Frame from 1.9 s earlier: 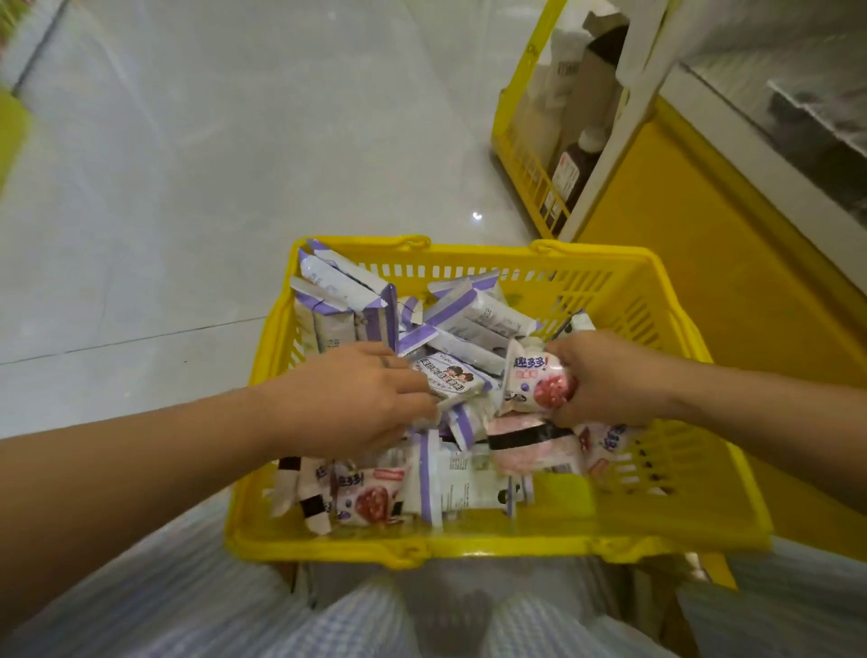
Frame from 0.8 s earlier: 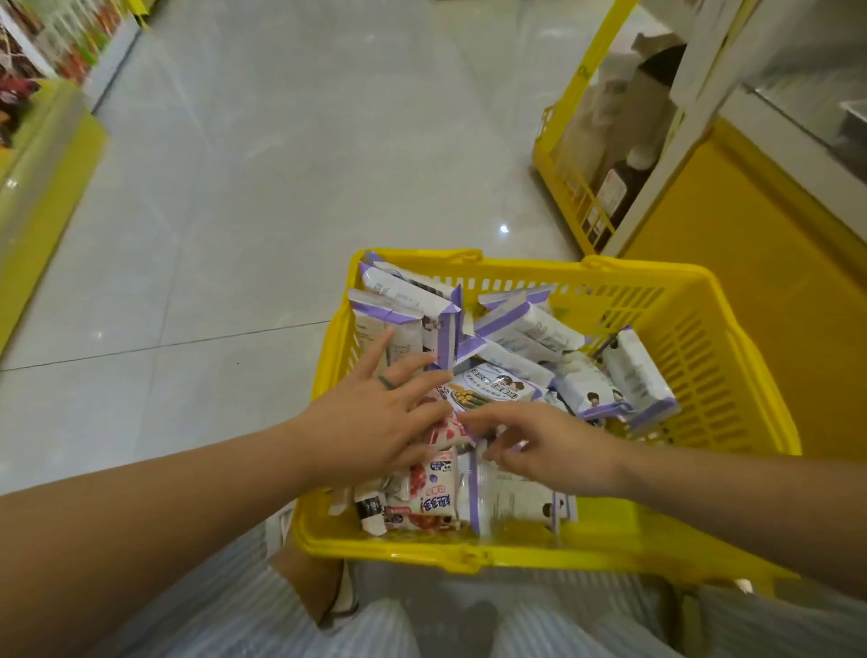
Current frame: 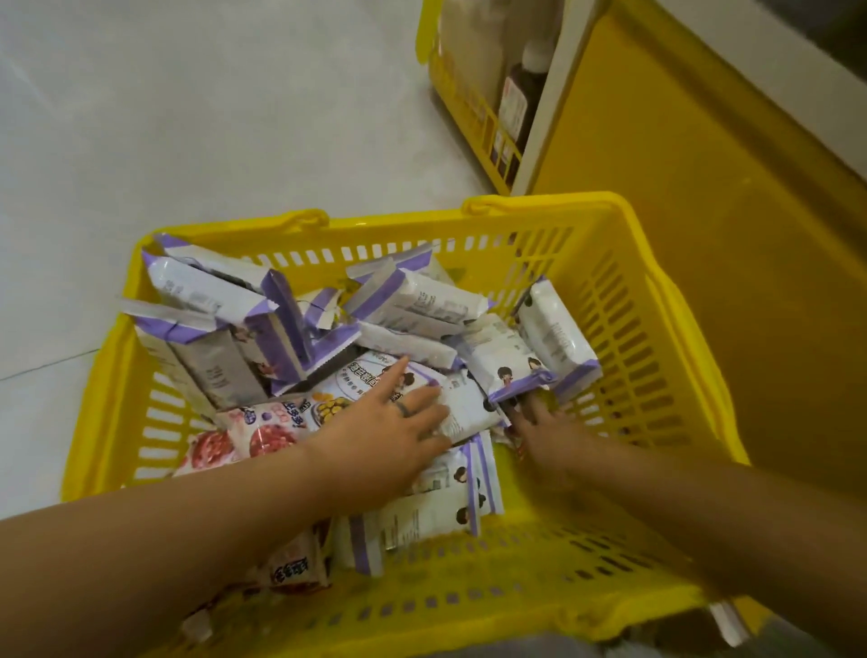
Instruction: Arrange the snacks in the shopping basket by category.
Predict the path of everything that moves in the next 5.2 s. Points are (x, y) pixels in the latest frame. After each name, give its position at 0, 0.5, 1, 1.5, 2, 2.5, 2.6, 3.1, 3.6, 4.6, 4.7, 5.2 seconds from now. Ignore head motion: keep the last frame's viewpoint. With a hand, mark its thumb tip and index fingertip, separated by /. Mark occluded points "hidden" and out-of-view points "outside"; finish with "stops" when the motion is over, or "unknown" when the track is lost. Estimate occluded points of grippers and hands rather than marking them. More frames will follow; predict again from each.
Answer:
pink cookie packet: hidden (512, 456) (511, 457) (509, 491) (531, 495) (278, 472) (223, 486) (135, 456) (225, 442) stops
white and purple seaweed packet: (558, 339) (558, 339) (558, 339) (558, 339) (558, 339) (558, 339) (558, 339) (543, 360) (552, 327) (591, 460) (569, 488) (558, 513)
white and purple seaweed packet: hidden hidden hidden hidden hidden hidden hidden hidden hidden (422, 356) (433, 358) (538, 403)
left hand: (420, 463)/(457, 424) (413, 461)/(449, 429) (416, 459)/(449, 427) (414, 461)/(451, 428) (417, 460)/(451, 428) (312, 479)/(345, 394) (263, 479)/(289, 405) (336, 465)/(351, 431) (402, 455)/(440, 401) (372, 410)/(445, 349) (376, 406)/(457, 331) (527, 408)/(537, 375)
right hand: (523, 464)/(500, 392) (521, 467)/(499, 394) (510, 454)/(499, 385) (523, 509)/(497, 449) (555, 493)/(545, 470) (319, 454)/(297, 439) (325, 447)/(311, 413) (537, 401)/(524, 363) (565, 368)/(538, 334) (579, 426)/(565, 420) (568, 458)/(555, 450) (609, 519)/(582, 498)

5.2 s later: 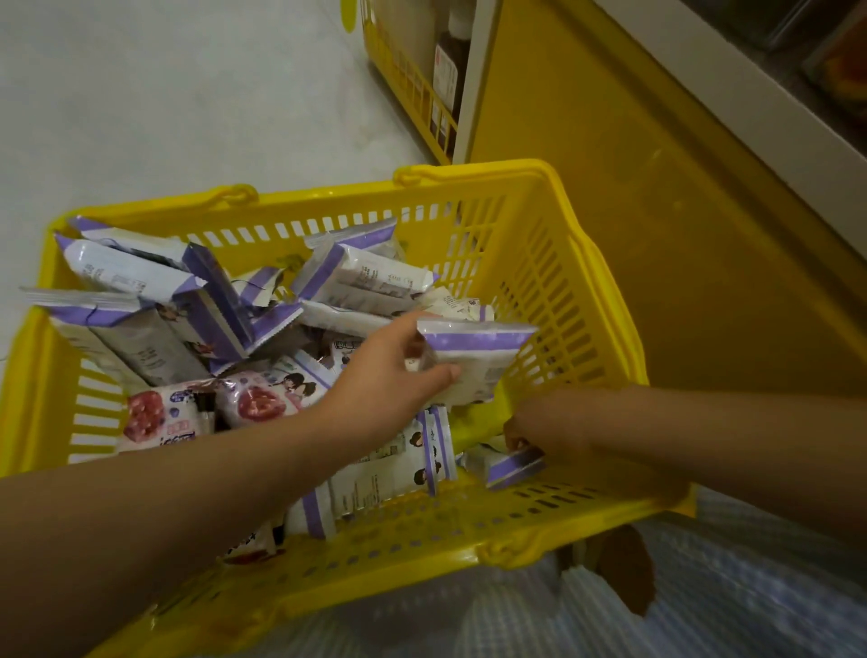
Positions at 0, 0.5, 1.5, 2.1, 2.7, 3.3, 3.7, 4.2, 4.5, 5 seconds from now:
white and purple seaweed packet: (471, 358) (517, 431) (507, 452) stops
white and purple seaweed packet: (451, 332) (451, 332) (481, 325) (513, 422) (507, 446) (507, 446) (507, 446) (507, 446) (507, 446) hidden
white and purple seaweed packet: (401, 386) (401, 386) (422, 383) (429, 404) (504, 422) (511, 415) (504, 416) stops
white and purple seaweed packet: hidden hidden hidden (450, 325) (450, 325) (450, 325) (445, 326) (451, 309) (448, 299) (429, 276)
left hand: (462, 364)/(467, 332) (504, 450)/(504, 422) (419, 418)/(415, 353) (420, 380)/(389, 396) (507, 390)/(501, 390) (432, 393)/(439, 355) (415, 392)/(435, 355) (442, 387)/(440, 367) (437, 379)/(446, 369) (401, 365)/(432, 337)
right hand: (550, 462)/(527, 448) (542, 401)/(530, 395) (487, 326)/(490, 302) (528, 393)/(521, 413) (516, 396)/(503, 397) (481, 397)/(483, 377) (453, 367)/(477, 298) (455, 324)/(482, 296) (455, 301)/(454, 321) (456, 294)/(427, 281)

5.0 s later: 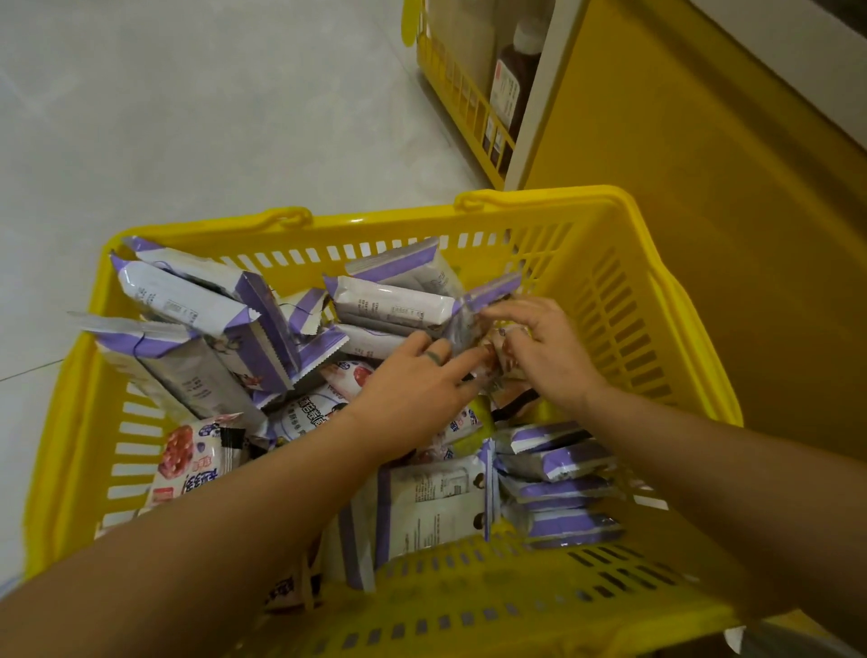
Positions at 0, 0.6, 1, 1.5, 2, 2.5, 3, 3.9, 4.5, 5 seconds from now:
white and purple seaweed packet: (484, 307) (493, 317) (493, 317) (493, 317) (493, 317) (493, 317) (493, 317) (497, 319) (501, 316) (509, 330)
pink cookie packets with black stripe: (512, 393) (495, 379) (489, 390) (490, 366) (425, 416) (188, 468) (205, 461) (254, 419) stops
white and purple seaweed packet: hidden hidden hidden hidden hidden (441, 472) (441, 472) (496, 390) (491, 393) (527, 387)
left hand: (447, 398)/(481, 370) (444, 385)/(476, 352) (446, 375)/(477, 351) (446, 378)/(485, 348) (253, 386)/(308, 338) (143, 454)/(155, 379) (211, 511)/(231, 407) (455, 360)/(464, 318) (472, 322)/(470, 294) (482, 339)/(487, 314)
right hand: (511, 326)/(478, 309) (505, 415)/(481, 340) (501, 411)/(485, 347) (480, 392)/(493, 347) (422, 436)/(451, 393) (164, 470)/(254, 380) (248, 476)/(268, 444) (496, 426)/(503, 349) (481, 414)/(487, 359) (541, 367)/(531, 361)

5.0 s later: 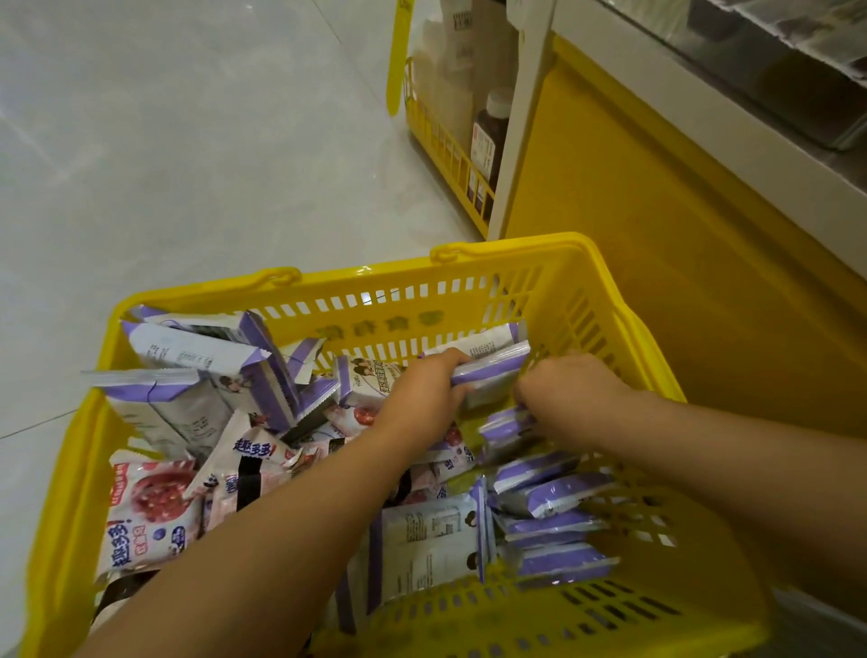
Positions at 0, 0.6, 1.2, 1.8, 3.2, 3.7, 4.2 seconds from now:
white and purple seaweed packet: (489, 372) (510, 424) stops
white and purple seaweed packet: (508, 427) (527, 449) stops
white and purple seaweed packet: (477, 343) (481, 350) (501, 381) (510, 364) (505, 406) (498, 406) (498, 406)
white and purple seaweed packet: (373, 381) (373, 381) (373, 381) (373, 381) (499, 380) (497, 376) (487, 382)
left hand: (468, 380)/(472, 355) (436, 353)/(450, 327) (468, 375)/(474, 353) (492, 383)/(492, 372) (482, 395)/(488, 372) (465, 389)/(470, 354) (422, 431)/(417, 396)
right hand: (524, 406)/(516, 400) (538, 441)/(524, 411) (534, 444)/(523, 418) (530, 398)/(563, 376) (530, 424)/(516, 402) (520, 394)/(503, 357) (516, 401)/(493, 366)

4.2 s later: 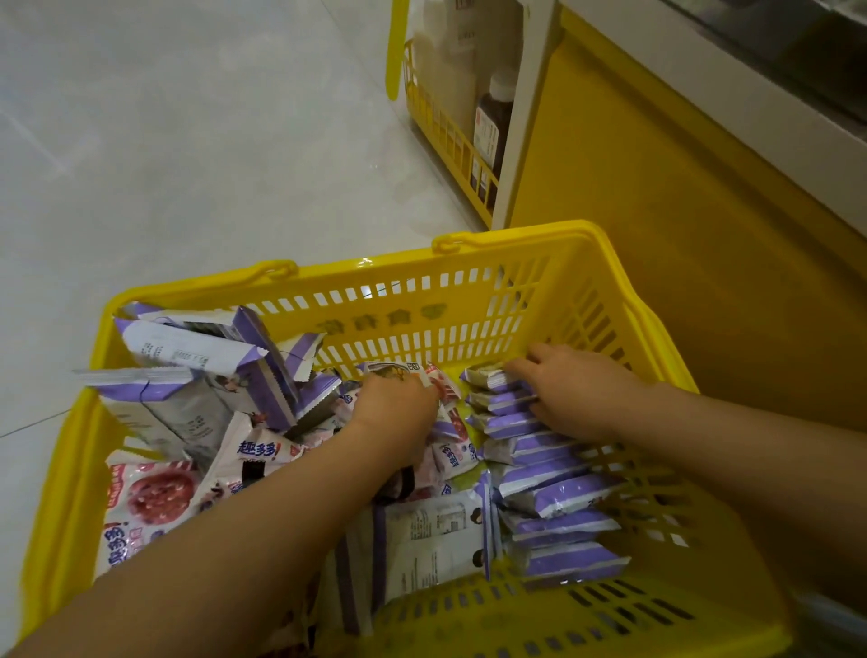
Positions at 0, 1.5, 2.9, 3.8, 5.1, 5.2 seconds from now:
white and purple seaweed packet: (492, 377) (514, 378) (514, 378) (514, 378) hidden hidden
white and purple seaweed packet: (400, 377) (517, 342) (506, 356) stops
white and purple seaweed packet: (432, 540) (432, 540) (432, 540) (470, 545) (529, 393) (534, 397)
left hand: (425, 427)/(420, 390) (538, 380)/(497, 353) (546, 465)/(548, 504) (462, 573)/(437, 513) (532, 388)/(512, 337) (511, 382)/(507, 347)
right hand: (521, 395)/(498, 360) (534, 383)/(498, 345) (554, 463)/(552, 463) (565, 545)/(486, 460) (528, 383)/(496, 325) (518, 375)/(484, 321)

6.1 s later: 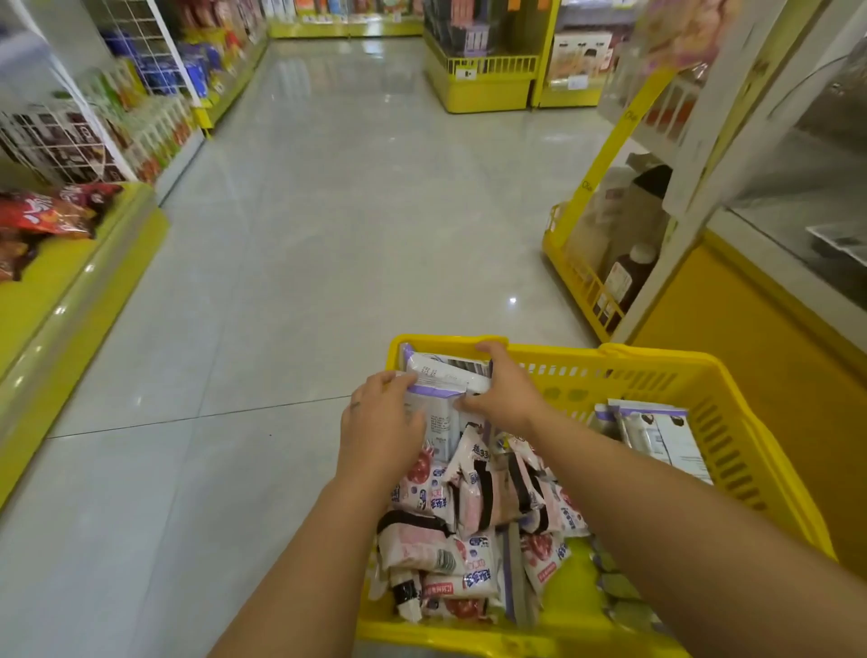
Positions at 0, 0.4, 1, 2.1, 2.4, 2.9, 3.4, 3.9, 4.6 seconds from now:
bunch of white and purple seaweed packets: (450, 372) (515, 326) (760, 560) (723, 548) stops
white and purple seaweed packet: (431, 418) (431, 418) (431, 418) (431, 418) (443, 408) (436, 415) (428, 378) (602, 342) (654, 434)
white and purple seaweed packet: hidden hidden (490, 446) (490, 446) (490, 446) (473, 417) (483, 373) (724, 415) (728, 426)
left hand: (415, 405)/(408, 368) (438, 353)/(430, 323) (751, 500)/(726, 505) (571, 428)/(566, 407) (442, 401)/(435, 351) (423, 412)/(424, 377) (414, 375)/(405, 356) (570, 316)/(544, 293) (622, 386)/(640, 406)
right hand: (454, 399)/(473, 344) (531, 338)/(553, 284) (804, 529)/(811, 535) (611, 510)/(605, 458) (500, 439)/(500, 403) (480, 426)/(460, 394) (487, 395)/(492, 360) (722, 421)/(715, 434) (716, 437)/(727, 433)

